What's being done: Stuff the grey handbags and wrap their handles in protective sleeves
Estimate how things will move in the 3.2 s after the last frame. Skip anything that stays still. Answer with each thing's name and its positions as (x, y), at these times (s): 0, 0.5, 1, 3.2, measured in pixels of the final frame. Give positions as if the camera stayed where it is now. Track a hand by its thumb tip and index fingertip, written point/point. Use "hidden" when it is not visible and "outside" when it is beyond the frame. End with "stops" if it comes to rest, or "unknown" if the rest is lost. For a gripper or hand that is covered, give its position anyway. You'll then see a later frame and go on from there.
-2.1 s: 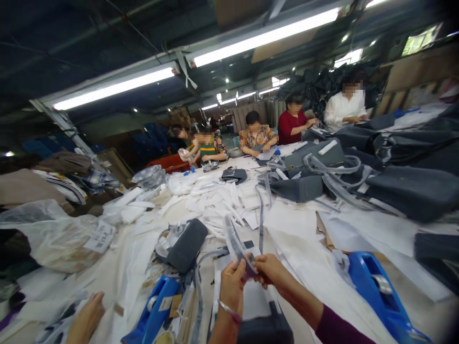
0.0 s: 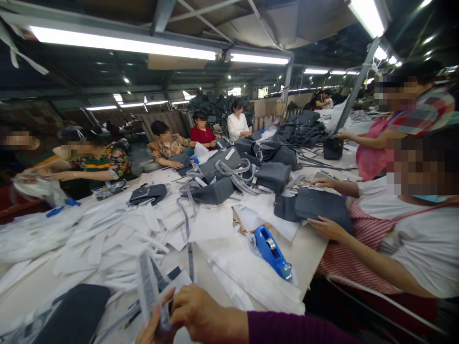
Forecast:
grey handbag strap in protective sleeve: (153, 291) (151, 300) (147, 313) (163, 305)
right hand: (177, 331)/(175, 331) (172, 332)/outside outside (173, 318)/(173, 312)

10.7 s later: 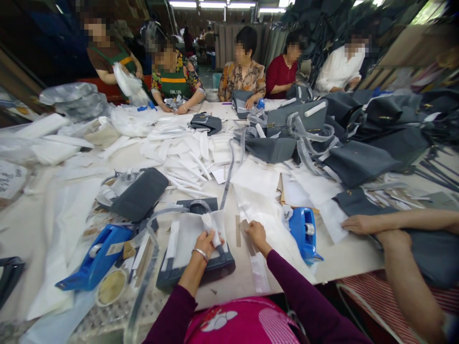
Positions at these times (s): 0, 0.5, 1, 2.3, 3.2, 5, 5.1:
thin brown strip: (247, 239) (248, 238) (244, 234) (240, 230) (239, 231) hidden hidden
right hand: (247, 231)/(248, 230) (246, 227)/(246, 229) (239, 219)/(237, 220) (239, 224)/(241, 226) (235, 220)/(237, 222) (220, 227)/(222, 227) (219, 226)/(220, 227)

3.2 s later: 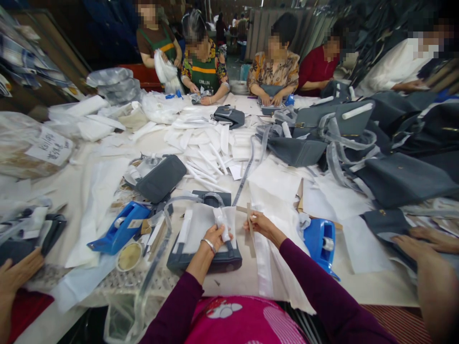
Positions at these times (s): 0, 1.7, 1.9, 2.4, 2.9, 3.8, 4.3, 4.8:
thin brown strip: (251, 230) hidden hidden hidden hidden hidden hidden (249, 210)
right hand: (249, 218)/(250, 221) (233, 223)/(234, 223) (231, 222)/(233, 223) (234, 218)/(230, 219) (217, 222)/(217, 224) (213, 225)/(214, 227) (222, 224)/(220, 227) (233, 223)/(219, 221)

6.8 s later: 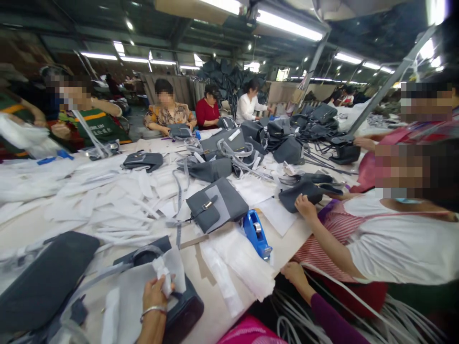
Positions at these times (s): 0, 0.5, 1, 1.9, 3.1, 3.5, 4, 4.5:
grey handbag strap in protective sleeve: (164, 275) (156, 279) (151, 279) (158, 277) (158, 282) (127, 291) (141, 287) (141, 287)
grey handbag strap in protective sleeve: (72, 306) (72, 306) (72, 306) (72, 306) (72, 306) outside outside outside
left hand: (166, 274)/(158, 276) (163, 277)/(157, 279) (161, 275)/(157, 280) (156, 273)/(159, 279) (130, 296)/(124, 292) outside/(54, 340) (42, 337)/(34, 343) outside

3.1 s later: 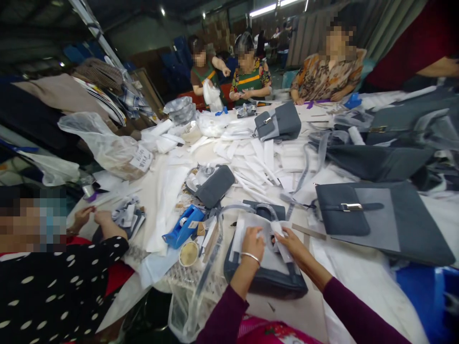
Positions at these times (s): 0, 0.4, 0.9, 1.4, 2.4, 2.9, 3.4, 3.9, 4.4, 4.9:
grey handbag strap in protective sleeve: (280, 242) (272, 235) (280, 238) stops
grey handbag strap in protective sleeve: (218, 244) (217, 235) (219, 237) (234, 239) (255, 236) (254, 234) (259, 233) (262, 227) (246, 206) (248, 208)
left hand: (261, 235)/(257, 228) (220, 229)/(219, 221) (227, 221)/(223, 220) (234, 250)/(242, 246) (257, 226)/(264, 227) (258, 224)/(265, 224) (253, 193)/(253, 197) (262, 232)/(263, 224) (249, 217)/(249, 216) (250, 220)/(253, 212)
right hand: (275, 233)/(276, 229) (269, 239)/(261, 232) (222, 261)/(217, 245) (230, 220)/(229, 217) (262, 247)/(260, 244) (256, 242)/(252, 246) (261, 243)/(257, 243) (259, 220)/(256, 226) (262, 230)/(253, 244) (256, 231)/(255, 236)

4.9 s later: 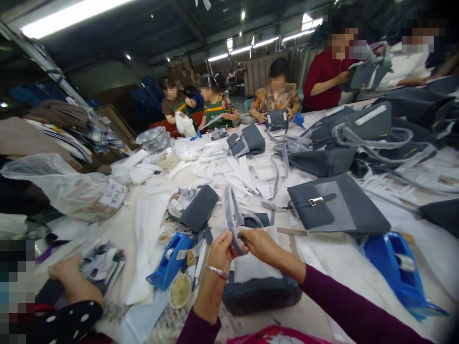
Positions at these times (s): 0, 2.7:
right hand: (244, 242)/(244, 247) (237, 257)/(234, 257)

